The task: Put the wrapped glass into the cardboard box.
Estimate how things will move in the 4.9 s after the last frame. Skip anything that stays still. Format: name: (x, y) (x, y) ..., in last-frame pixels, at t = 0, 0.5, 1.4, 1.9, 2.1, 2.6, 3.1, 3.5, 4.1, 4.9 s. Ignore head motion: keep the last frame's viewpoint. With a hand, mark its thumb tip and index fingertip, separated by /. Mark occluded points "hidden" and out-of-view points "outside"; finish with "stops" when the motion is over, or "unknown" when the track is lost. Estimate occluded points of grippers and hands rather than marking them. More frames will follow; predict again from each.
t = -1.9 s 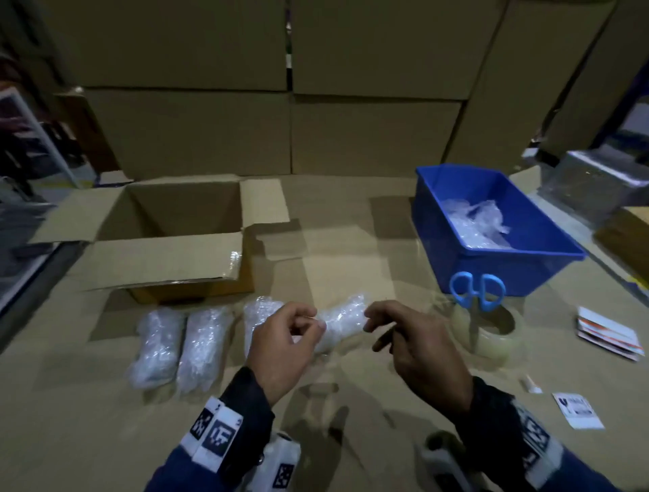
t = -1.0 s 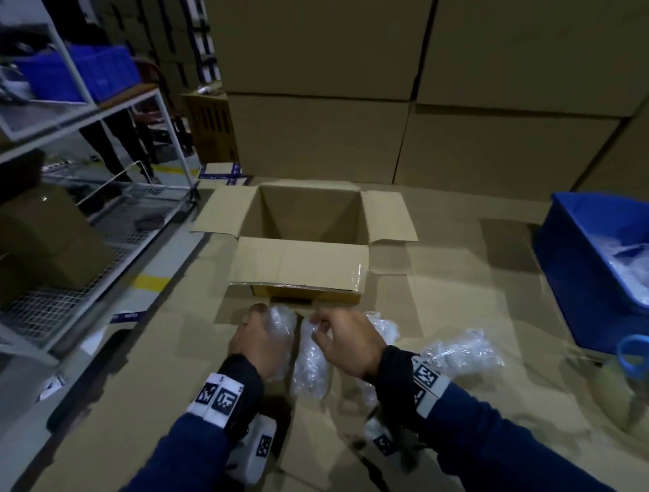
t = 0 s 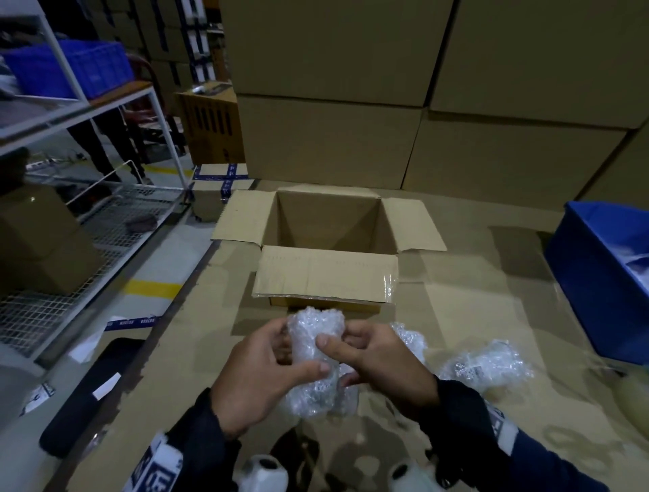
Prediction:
bubble-wrapped glass: (314, 361) (362, 316) (356, 247) (248, 276) (232, 292) (221, 352) (217, 368) (214, 372) (211, 366) (211, 366)
bubble-wrapped glass: (345, 398) (345, 398) (345, 398) (345, 398) (345, 398) (345, 398) (345, 398) (345, 398) (345, 398) (393, 433)
open cardboard box: (328, 249) (328, 249) (248, 278) (226, 328) (236, 334) (244, 332) (233, 330) (255, 331) (255, 333) (265, 339)
left hand: (333, 372)/(318, 323) (304, 254)/(302, 230) (241, 297)/(241, 287) (194, 413)/(194, 398) (211, 402)/(208, 405) (238, 389)/(135, 319) (224, 392)/(128, 323) (244, 380)/(136, 319) (250, 404)/(146, 324) (308, 400)/(281, 366)
right hand: (320, 336)/(313, 338) (369, 287)/(359, 304) (371, 217)/(351, 221) (246, 241)/(243, 242) (226, 262)/(225, 262) (199, 342)/(217, 346) (212, 359)/(221, 366) (206, 372)/(224, 374) (195, 312)/(216, 308) (373, 411)/(385, 375)

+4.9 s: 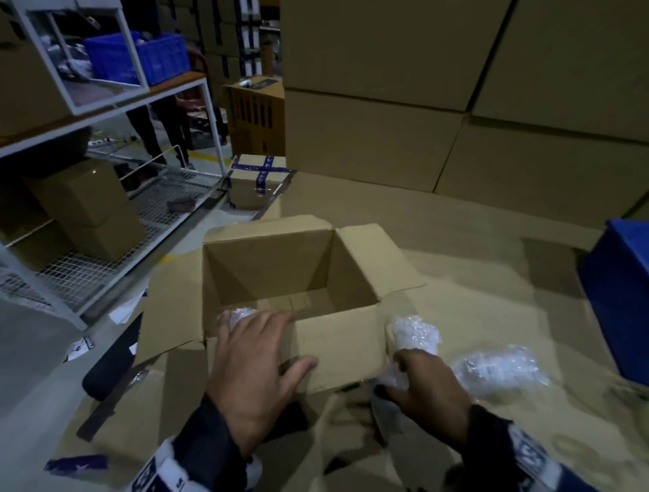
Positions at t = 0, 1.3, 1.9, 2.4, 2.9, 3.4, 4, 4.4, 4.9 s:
bubble-wrapped glass: (390, 406) (395, 299) (281, 309) (276, 323) (277, 320) stops
bubble-wrapped glass: (415, 340) (415, 340) (415, 340) (415, 340) (415, 340) (415, 340) (415, 340) (415, 340) (432, 348)
open cardboard box: (284, 304) (284, 306) (278, 300) (269, 292) (279, 297) (276, 287) (290, 298) (287, 303) (285, 303)
left hand: (316, 359)/(295, 331) (311, 341)/(279, 305) (269, 339)/(186, 269) (263, 339)/(191, 271) (275, 342)/(190, 271) (259, 334)/(192, 261) (395, 326)/(349, 250) (415, 333)/(392, 274) (405, 333)/(387, 270)
right hand: (375, 387)/(390, 358) (387, 298)/(382, 277) (263, 307)/(281, 296) (268, 326)/(281, 328) unknown

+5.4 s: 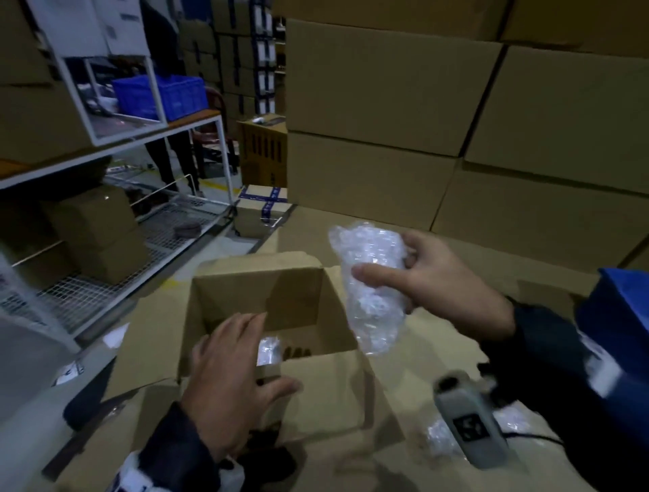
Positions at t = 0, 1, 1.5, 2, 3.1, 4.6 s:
bubble-wrapped glass: (371, 287) hidden hidden hidden (413, 388) (413, 388)
bubble-wrapped glass: (477, 430) (477, 430) (477, 430) (477, 430) (477, 430) (609, 359)
open cardboard box: (266, 340) (278, 347) (280, 346) (278, 342) (268, 342) (382, 371)
left hand: (313, 381)/(267, 306) (262, 348)/(218, 376) (255, 347)/(214, 363) (275, 376)/(196, 311) (306, 395)/(294, 373) outside/(450, 445)

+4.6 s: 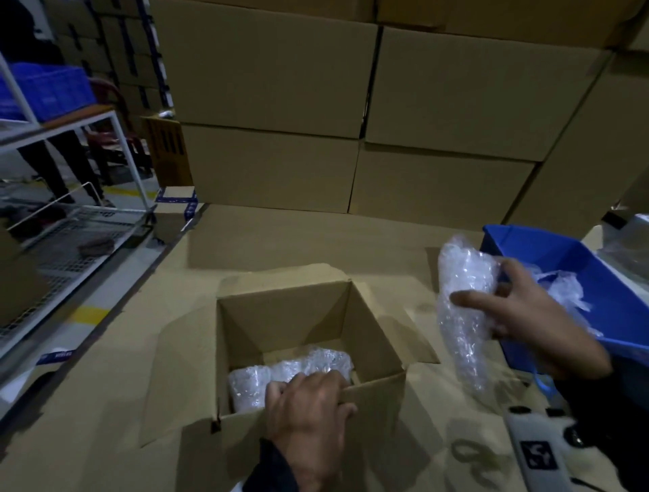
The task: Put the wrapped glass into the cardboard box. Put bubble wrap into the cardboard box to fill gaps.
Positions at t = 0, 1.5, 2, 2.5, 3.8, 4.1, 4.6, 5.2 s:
bubble-wrapped glass: (467, 309) (356, 358) (348, 345) (345, 325) stops
open cardboard box: (299, 360) (298, 364) (299, 361) (341, 301) stops
bubble wrap sheet: (563, 294) (563, 294) (563, 294) (563, 294) (563, 294) (563, 294) (578, 281) (619, 285)
left hand: (362, 466)/(348, 420) (285, 400)/(236, 333) (282, 397)/(235, 326) (341, 377)/(302, 321) (540, 300)/(533, 286) (529, 297)/(525, 286) (543, 297)/(529, 285) (574, 262)/(574, 260)
right hand: (447, 297)/(468, 265) (330, 348)/(339, 333) (323, 344)/(336, 328) (377, 268)/(365, 271) (611, 301)/(590, 303) (554, 317)/(538, 313) (592, 268)/(598, 251) (636, 248)/(619, 266)

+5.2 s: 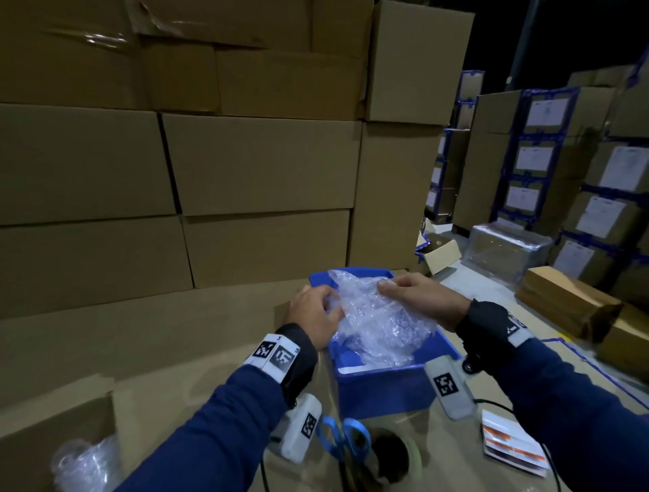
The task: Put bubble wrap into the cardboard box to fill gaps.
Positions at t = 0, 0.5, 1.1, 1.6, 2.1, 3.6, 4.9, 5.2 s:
bubble wrap sheet: (375, 319) (364, 309) (380, 322) (370, 307) (362, 304) outside outside outside
left hand: (340, 306)/(341, 303) (308, 271)/(307, 286) (367, 293)/(342, 286) (328, 301)/(333, 310) (346, 290)/(349, 294) outside outside outside
right hand: (377, 282)/(377, 300) (415, 288)/(418, 311) (393, 284)/(399, 302) (420, 273)/(412, 275) (379, 303)/(391, 276) outside/(34, 291) outside outside

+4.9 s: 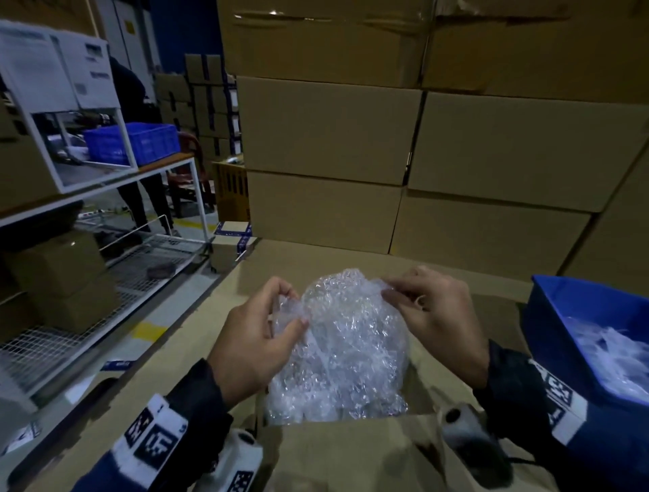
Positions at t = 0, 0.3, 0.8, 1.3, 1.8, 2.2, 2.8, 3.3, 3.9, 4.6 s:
bubble wrap sheet: (343, 347) (342, 360) (379, 334) (402, 287) (376, 308) (370, 313) (348, 328) (336, 350) (343, 368) (343, 394)
left hand: (315, 313)/(303, 303) (337, 300)/(327, 287) (271, 293)/(266, 277) (279, 290)/(269, 304) (266, 270)/(253, 292) (242, 291)/(238, 291) (320, 287)/(327, 305) (318, 322)/(327, 305) (287, 331)/(300, 327) (286, 404)/(287, 386)
right hand: (383, 290)/(376, 278) (376, 306)/(377, 299) (471, 273)/(471, 270) (530, 246)/(509, 248) (508, 263)/(520, 265) (493, 268)/(500, 265) (353, 311)/(358, 251) (358, 296)/(376, 261) (371, 341)/(375, 306) (376, 383)/(379, 374)

